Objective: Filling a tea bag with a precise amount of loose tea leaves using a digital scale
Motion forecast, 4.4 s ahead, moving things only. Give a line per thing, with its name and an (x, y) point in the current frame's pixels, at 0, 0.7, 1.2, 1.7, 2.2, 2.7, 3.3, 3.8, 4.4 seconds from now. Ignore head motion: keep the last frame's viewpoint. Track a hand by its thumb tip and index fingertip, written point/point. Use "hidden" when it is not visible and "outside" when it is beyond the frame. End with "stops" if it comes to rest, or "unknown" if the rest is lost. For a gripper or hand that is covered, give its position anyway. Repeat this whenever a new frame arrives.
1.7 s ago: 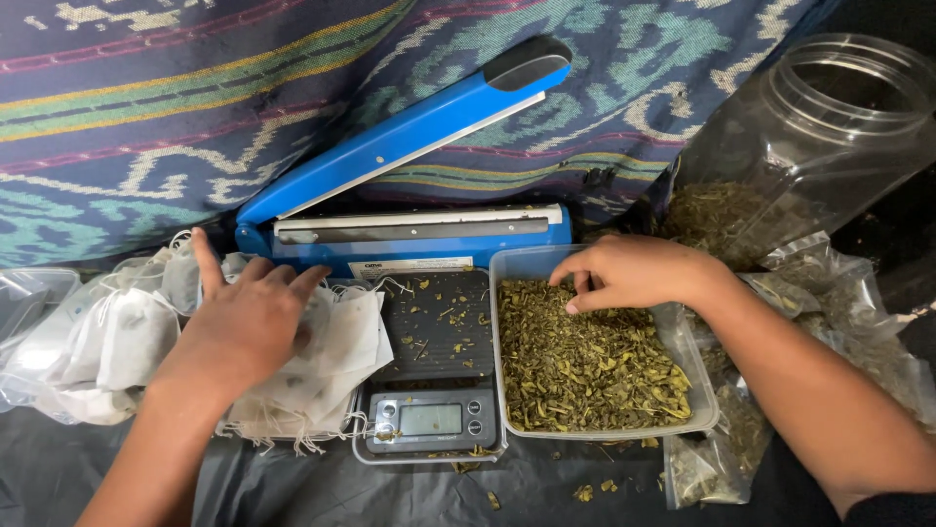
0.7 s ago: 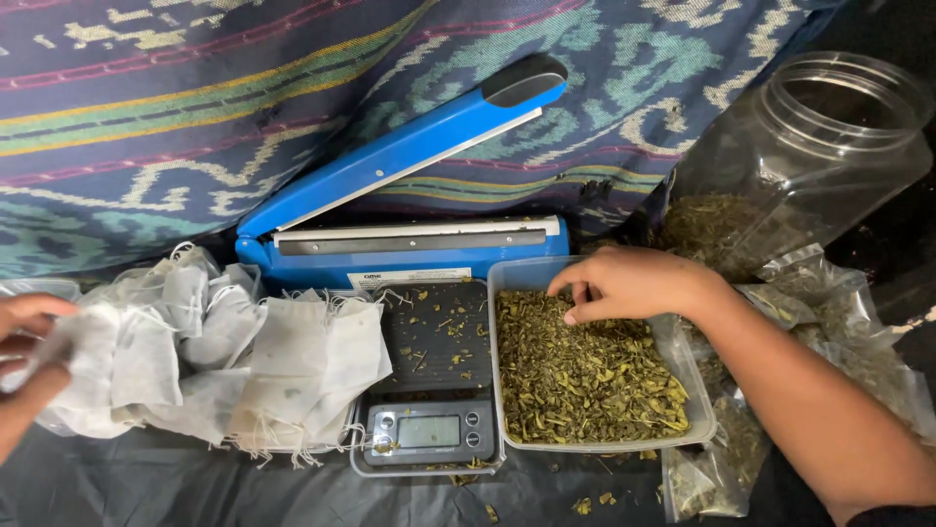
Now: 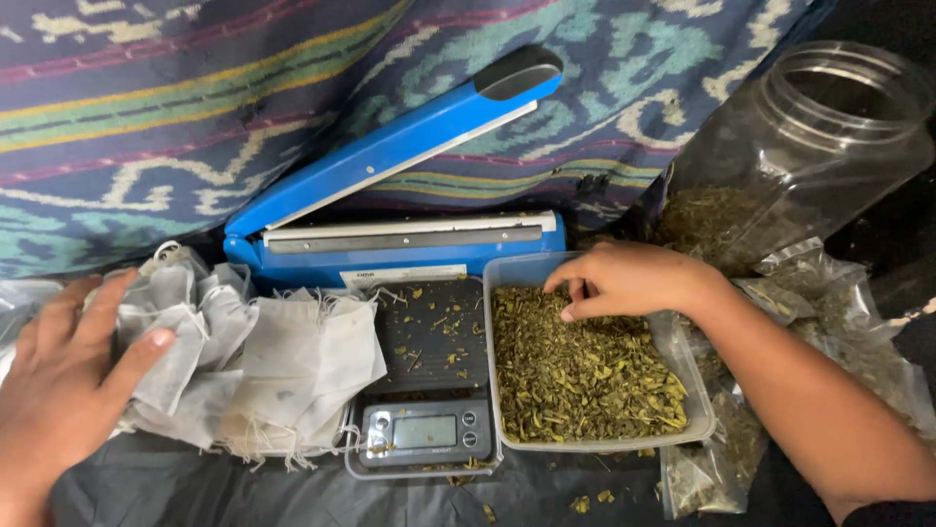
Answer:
white drawstring tea bag pouch: (290, 340) (290, 340) (290, 340) (306, 316) (337, 301) (366, 208) (531, 248) (552, 276) (543, 301)
left hand: (162, 336)/(131, 274) (184, 320)/(133, 247) (347, 372)/(328, 337) (364, 376)/(346, 347) (304, 314)/(306, 305) (299, 213)/(289, 219) (464, 255)/(451, 250) (505, 282)/(498, 277) (518, 299)/(506, 306)
right hand: (566, 320)/(546, 294) (566, 320)/(547, 292) (567, 319)/(549, 295) (567, 319)/(548, 294) (567, 318)/(549, 293) (568, 318)/(549, 292) (567, 314)/(547, 289) (568, 293)/(580, 289) (564, 311)/(554, 285)

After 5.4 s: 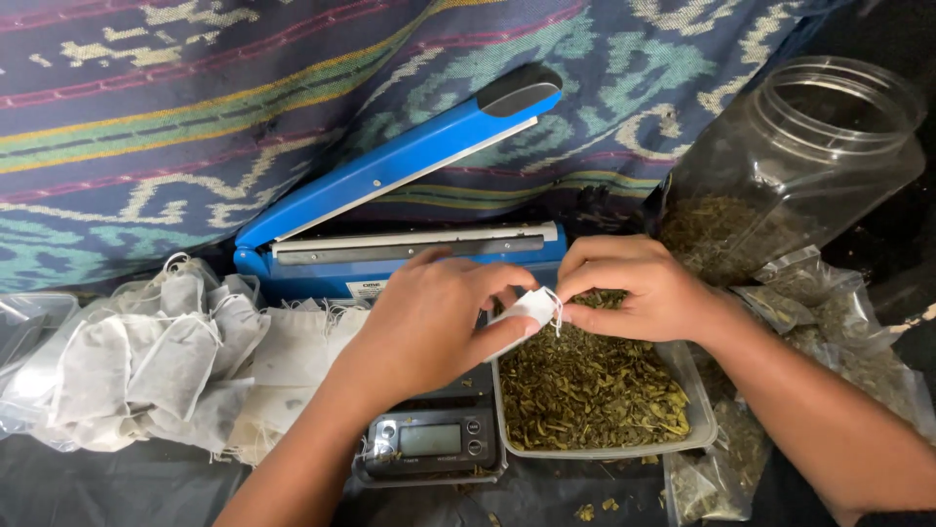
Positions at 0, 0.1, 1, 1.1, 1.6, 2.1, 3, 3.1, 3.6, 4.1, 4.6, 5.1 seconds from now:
white drawstring tea bag pouch: (524, 316) (526, 321) (523, 343) (529, 337) (529, 336) (533, 345) (520, 343) (501, 323) (491, 315) (487, 311) (489, 316) (511, 331)
left hand: (529, 323)/(524, 298) (527, 319)/(518, 312) (545, 323)/(525, 315) (542, 321)/(528, 312) (545, 352)/(554, 323) (526, 349)/(531, 339) (509, 327)/(498, 322) (497, 310)/(489, 310) (462, 310)/(466, 305) (460, 302)/(461, 305) (463, 306)/(468, 310) (491, 323)/(495, 327)
right hand: (561, 312)/(551, 303) (558, 312)/(552, 306) (565, 330)/(550, 305) (567, 334)/(557, 315) (556, 333)/(546, 322) (550, 343)/(557, 331) (554, 324)/(525, 302) (552, 316)/(517, 273) (552, 347)/(552, 331) (546, 361)/(528, 316) (565, 360)/(553, 354) (556, 303)/(542, 285)

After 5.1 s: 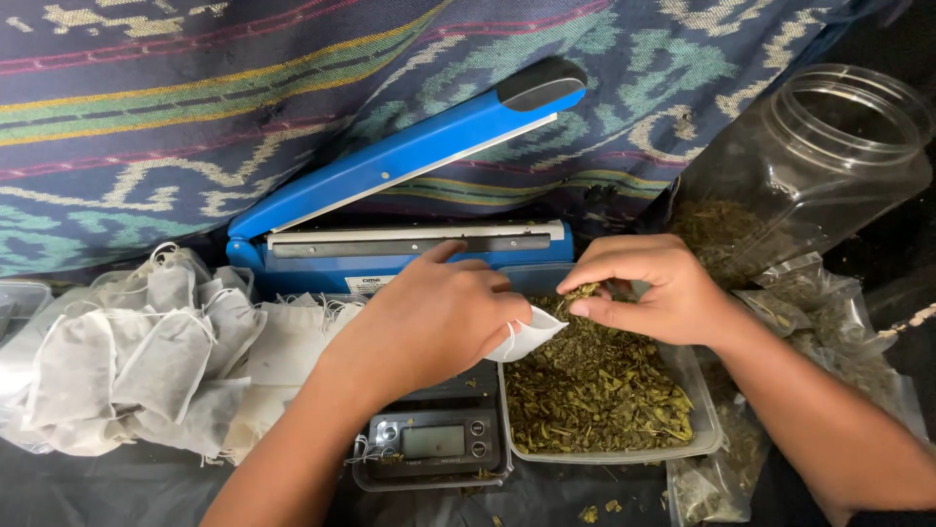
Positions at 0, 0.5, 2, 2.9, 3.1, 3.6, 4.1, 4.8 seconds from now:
white drawstring tea bag pouch: (524, 334) (511, 318) (504, 309) (529, 319) (517, 309) (514, 308) (519, 315) (535, 331)
left hand: (504, 325)/(507, 329) (489, 309)/(495, 310) (478, 304)/(481, 306) (507, 306)/(499, 311) (494, 303)/(495, 300) (491, 302)/(492, 300) (492, 309)/(496, 306) (522, 319)/(507, 326)
right hand: (573, 307)/(559, 288) (575, 332)/(547, 300) (566, 327)/(558, 331) (576, 294)/(561, 279) (563, 299)/(545, 289) (596, 383)/(557, 338) (577, 339)/(567, 338) (568, 308)/(551, 290)

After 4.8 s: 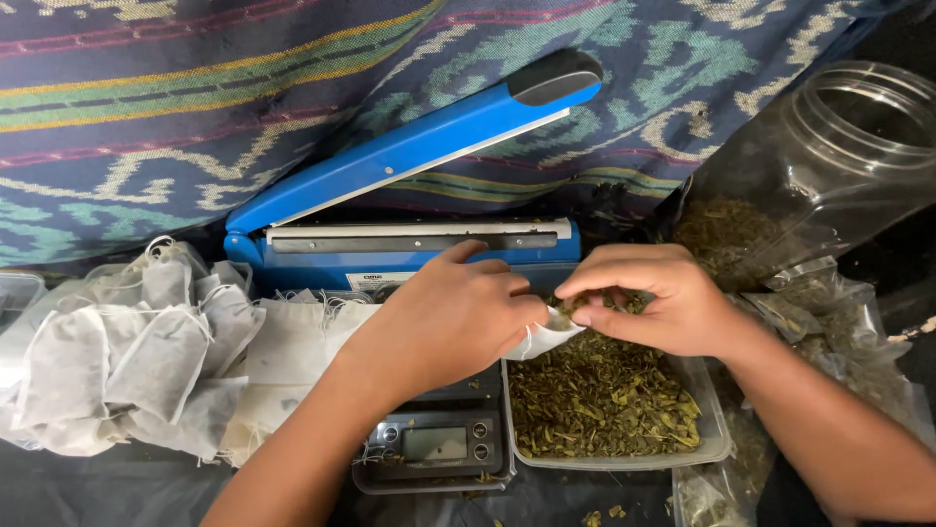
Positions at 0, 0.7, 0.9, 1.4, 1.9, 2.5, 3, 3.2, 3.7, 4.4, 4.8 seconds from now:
white drawstring tea bag pouch: (543, 335) (519, 308) (533, 310) (581, 300) (535, 291) (537, 293) (533, 290) (536, 291) stops
left hand: (529, 323)/(513, 330) (494, 300)/(484, 302) (508, 303)/(499, 305) (555, 277)/(535, 296) (515, 276)/(500, 289) (515, 279)/(502, 288) (510, 280)/(503, 281) (511, 276)/(493, 288) (512, 274)/(492, 291) (512, 274)/(497, 292) (513, 275)/(500, 290)
right hand: (578, 313)/(560, 294) (561, 324)/(558, 309) (560, 321)/(558, 308) (563, 326)/(551, 289) (593, 425)/(557, 402) (579, 373)/(541, 361) (578, 361)/(554, 339) (573, 341)/(558, 314) (575, 345)/(559, 337) (588, 382)/(565, 362) (587, 388)/(550, 355)

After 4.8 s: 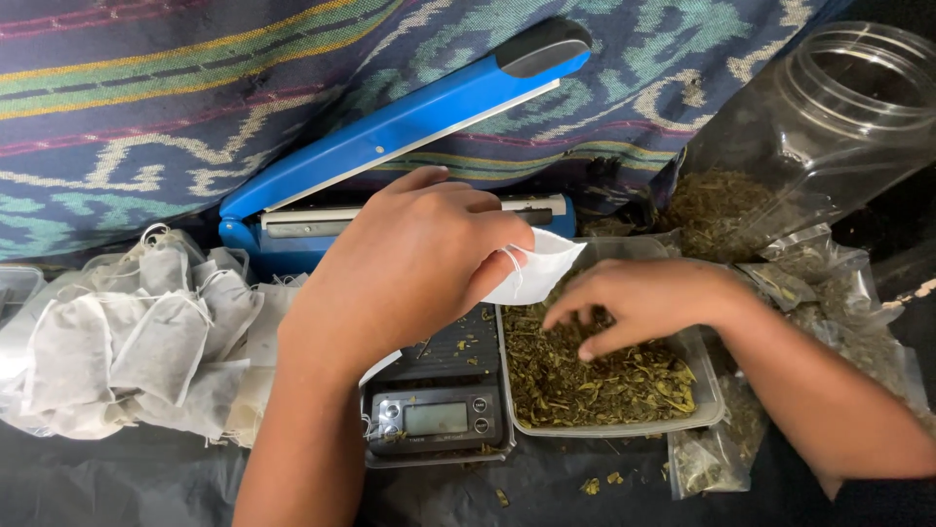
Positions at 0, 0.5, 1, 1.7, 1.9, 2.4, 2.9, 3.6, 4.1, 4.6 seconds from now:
white drawstring tea bag pouch: (537, 269) (535, 267) (535, 267) (537, 267) (535, 268) (537, 269) (537, 272) (563, 295) (543, 276) (541, 279)
left hand: (507, 250)/(496, 266) (508, 247)/(489, 268) (507, 251)/(487, 267) (511, 251)/(489, 266) (510, 251)/(490, 266) (510, 252)/(490, 268) (512, 255)/(501, 267) (552, 275)/(539, 291) (524, 259)/(518, 269) (521, 258)/(512, 274)
right hand: (585, 362)/(549, 331) (576, 409)/(533, 390) (573, 414)/(546, 414) (557, 332)/(529, 295) (562, 339)/(537, 315) (560, 317)/(549, 305) (562, 337)/(549, 329) (598, 267)/(580, 240) (582, 267)/(563, 247) (592, 317)/(587, 321)

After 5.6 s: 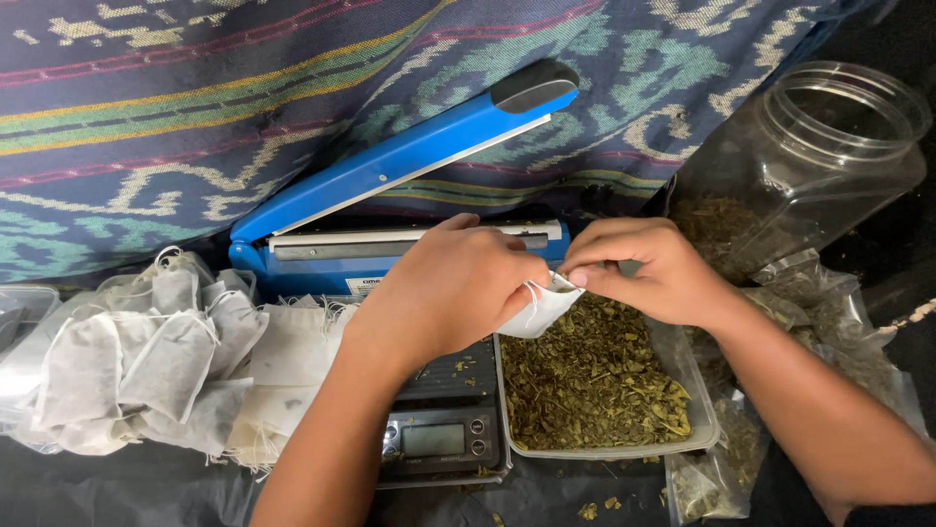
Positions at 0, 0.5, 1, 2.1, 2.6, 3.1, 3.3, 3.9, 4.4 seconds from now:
white drawstring tea bag pouch: (540, 307) (538, 307) (523, 289) (540, 318) (532, 303) (539, 301) (546, 304) (540, 298) (520, 300)
left hand: (526, 285)/(531, 298) (524, 284)/(523, 299) (499, 270)/(479, 290) (532, 290)/(521, 306) (513, 281)/(520, 291) (521, 280)/(529, 290) (530, 282)/(533, 293) (526, 282)/(527, 285) (505, 280)/(508, 277)
right hand: (574, 276)/(560, 274) (583, 289)/(565, 274) (551, 365)/(515, 323) (575, 292)/(557, 258) (589, 352)/(566, 328) (584, 264)/(574, 257) (582, 269)/(574, 246) (573, 287)/(560, 286) (548, 279)/(533, 276)

